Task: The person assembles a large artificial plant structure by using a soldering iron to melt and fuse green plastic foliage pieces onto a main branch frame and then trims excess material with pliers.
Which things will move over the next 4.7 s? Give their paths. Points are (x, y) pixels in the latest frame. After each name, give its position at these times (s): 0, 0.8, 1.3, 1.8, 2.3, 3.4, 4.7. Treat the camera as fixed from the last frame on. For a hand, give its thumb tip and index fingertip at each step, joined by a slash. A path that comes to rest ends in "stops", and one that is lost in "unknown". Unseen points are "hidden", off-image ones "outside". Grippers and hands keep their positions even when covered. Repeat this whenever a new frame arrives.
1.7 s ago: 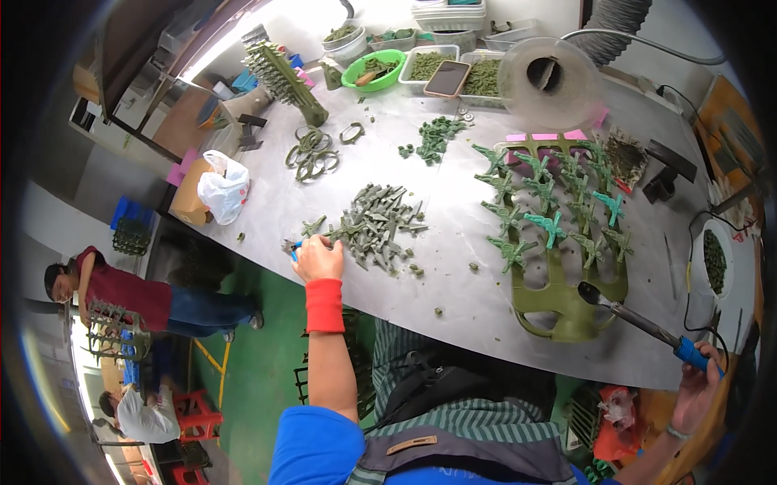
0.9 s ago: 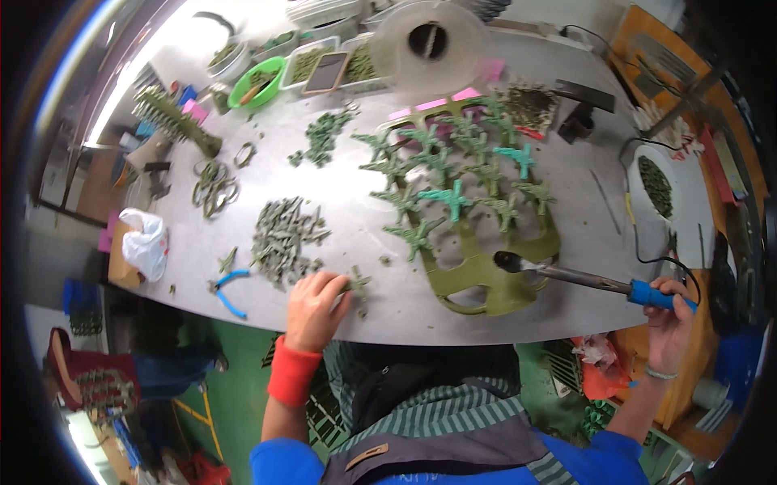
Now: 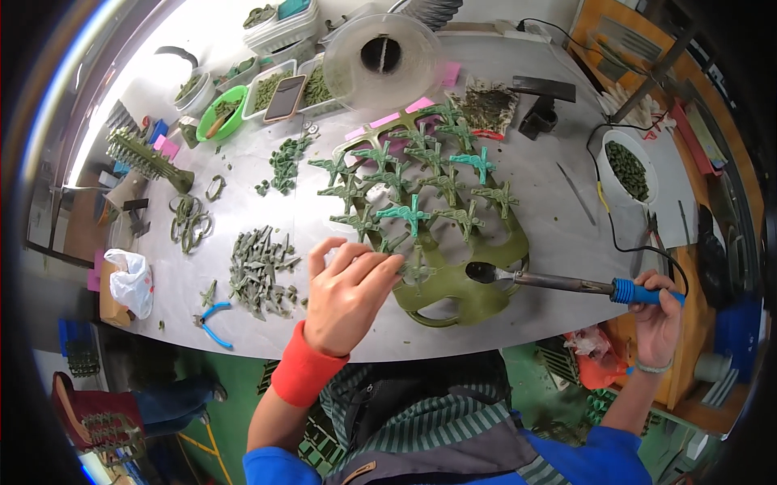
blue-handled soldering iron: (583, 286) (583, 285) (573, 283) (569, 281) (564, 279) (574, 281) (573, 89)
olive cross-shaped plastic piece: (416, 269) (431, 251) (429, 246) (429, 247) (429, 248) (429, 247) (295, 288)
left hand: (394, 276)/(398, 259) (408, 258)/(415, 244) (404, 252)/(406, 241) (403, 254)/(405, 242) (403, 256)/(404, 244) (401, 252)/(404, 244) (285, 304)/(279, 298)
right hand: (665, 294)/(650, 285) (661, 291)/(645, 287) (658, 292)/(642, 287) (657, 288)/(640, 284) (657, 285)/(638, 284) (662, 287)/(644, 284) (630, 110)/(620, 107)

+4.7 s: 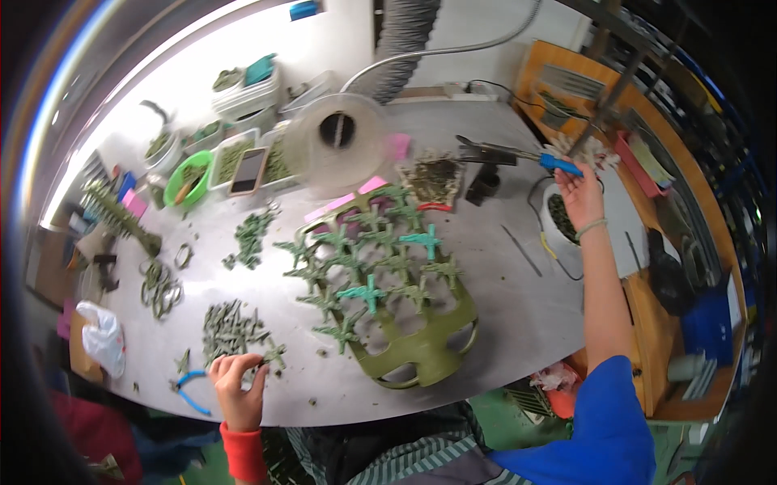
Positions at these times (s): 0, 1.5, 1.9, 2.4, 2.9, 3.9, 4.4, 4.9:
blue-handled cutting pliers: (187, 388) (194, 382) (184, 411) (352, 401) (408, 331) (403, 320) (399, 327) (380, 309)
olive cross-shaped plastic piece: (273, 355) (297, 355) stops
teal cross-shaped plastic piece: (365, 292) (365, 292) (365, 292) (365, 292) (365, 292) (376, 287) (373, 287) (275, 297)
left hand: (263, 369)/(258, 364) (199, 384)/(193, 391) (187, 414)/(179, 409) (335, 408)/(321, 394) (340, 298)/(341, 290) (364, 288)/(364, 279) (360, 288)/(361, 277) (263, 305)/(260, 298)
right hand: (577, 163)/(568, 161) (302, 477)/(293, 477) (224, 450)/(199, 392) (374, 431)/(380, 367) (419, 369)/(435, 318) (410, 356)/(429, 322) (402, 365)/(429, 325) (382, 344)/(412, 307)

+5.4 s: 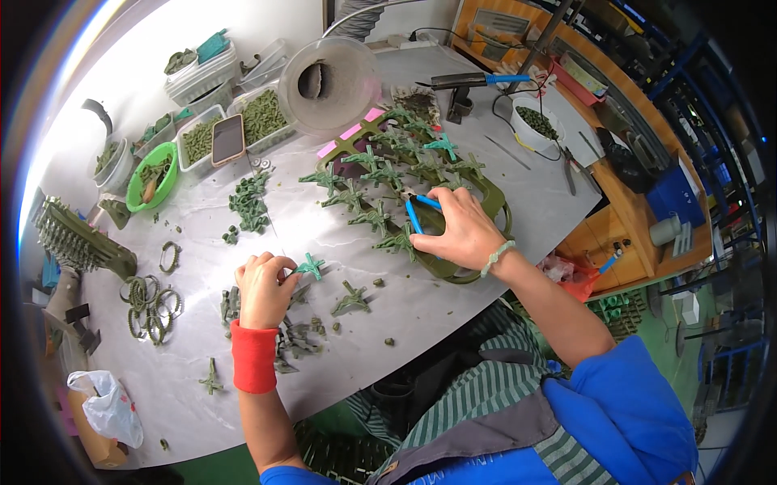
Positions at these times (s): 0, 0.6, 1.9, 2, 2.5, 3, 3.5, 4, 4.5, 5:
teal cross-shaped plastic piece: (310, 267) (307, 274) (295, 276) stops
left hand: (297, 278)/(293, 272) (294, 280)/(290, 267) (358, 184)/(361, 175) (374, 181)/(376, 174) (370, 181)/(368, 177) stops
right hand: (418, 241)/(437, 197) (416, 244)/(433, 197) (422, 238)/(420, 200) (437, 235)/(426, 196) (425, 234)/(426, 192) (422, 242)/(424, 211) (419, 246)/(421, 215) (427, 245)/(425, 212) (423, 254)/(420, 212) (420, 247)/(418, 208)

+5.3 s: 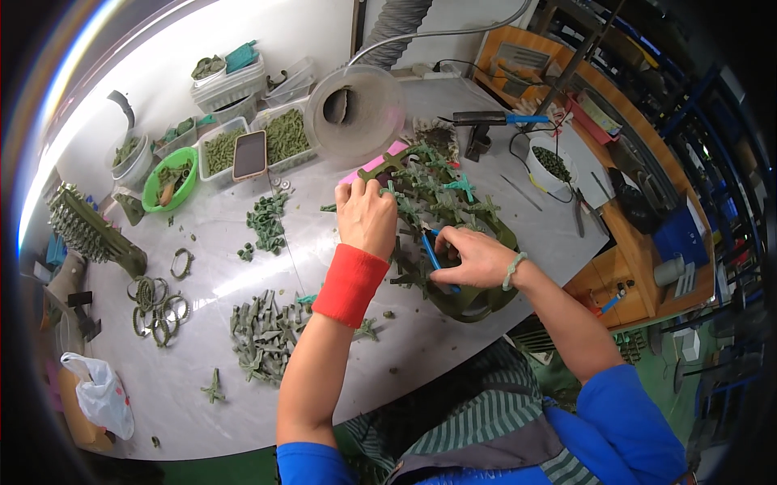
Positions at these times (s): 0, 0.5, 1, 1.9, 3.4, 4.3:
blue-handled cutting pliers: (430, 242) (437, 242) (420, 230) (404, 230) stops
gray-green cross-shaped plastic piece: (406, 204) (405, 209) (250, 250) (268, 289) stops
left hand: (391, 214)/(382, 207) (388, 212)/(386, 211) (254, 256)/(249, 252) (254, 271)/(242, 255) (372, 198)/(374, 191) (373, 199)/(373, 191)
right hand: (437, 278)/(443, 250) (448, 276)/(450, 255) (429, 268)/(431, 244) (403, 261)/(416, 231) (415, 257)/(428, 227) (401, 261)/(428, 215)

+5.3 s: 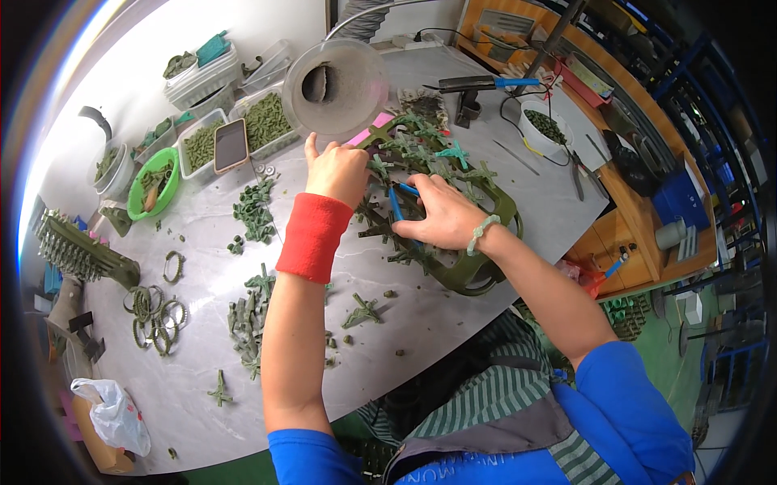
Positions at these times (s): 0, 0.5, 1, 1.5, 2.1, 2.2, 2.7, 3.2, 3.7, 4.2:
blue-handled soldering iron: (486, 85) (486, 85) (486, 85) (487, 86) (514, 70) (511, 68) (568, 92) (571, 177) (487, 194) (487, 200)
blue-handled cutting pliers: (398, 196) (421, 208) (530, 193) stops
gray-green cross-shaped plastic piece: (378, 167) (378, 167) (323, 192) (346, 177) (366, 169) (365, 168) (366, 167) (363, 167) stops
left hand: (361, 172)/(360, 166) (362, 171)/(363, 163) (303, 208)/(302, 198) (330, 193)/(326, 180) (349, 182)/(350, 168) (347, 181)/(350, 167) (349, 179)/(351, 168) (344, 178)/(347, 167) (345, 174)/(347, 162) (341, 175)/(343, 162)
right hand: (401, 229)/(417, 188) (422, 246)/(435, 212) (532, 213)/(530, 185) (522, 73)/(518, 86) (547, 80)/(538, 77) (542, 83)/(531, 77) (627, 130)/(615, 124) (606, 236)/(592, 230) (517, 244)/(512, 230) (523, 253)/(514, 240)

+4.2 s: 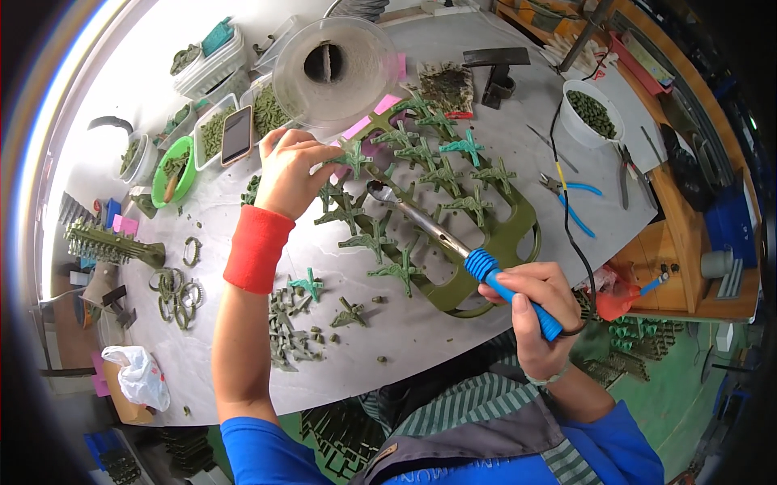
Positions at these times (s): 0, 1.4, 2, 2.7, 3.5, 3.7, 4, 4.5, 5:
blue-handled soldering iron: (453, 244) (454, 232) (455, 267) (479, 277) (487, 258) (490, 258) (500, 268) (519, 287) (521, 310)
teal cross-shaped plastic piece: (308, 284) (308, 284) (308, 284) (317, 213) (382, 184) stops
left hand: (336, 170)/(338, 155) (344, 170)/(347, 156) (278, 268)/(277, 261) (309, 226)/(305, 208) (366, 191)/(370, 178) (368, 192)/(372, 180) (369, 194)/(373, 181) (365, 194)/(370, 177) (314, 301)/(313, 293)
right hand: (515, 294)/(504, 279) (499, 285)/(493, 267) (537, 305)/(519, 288) (538, 311)/(527, 295) (517, 301)/(513, 285) (518, 301)/(515, 286) unknown

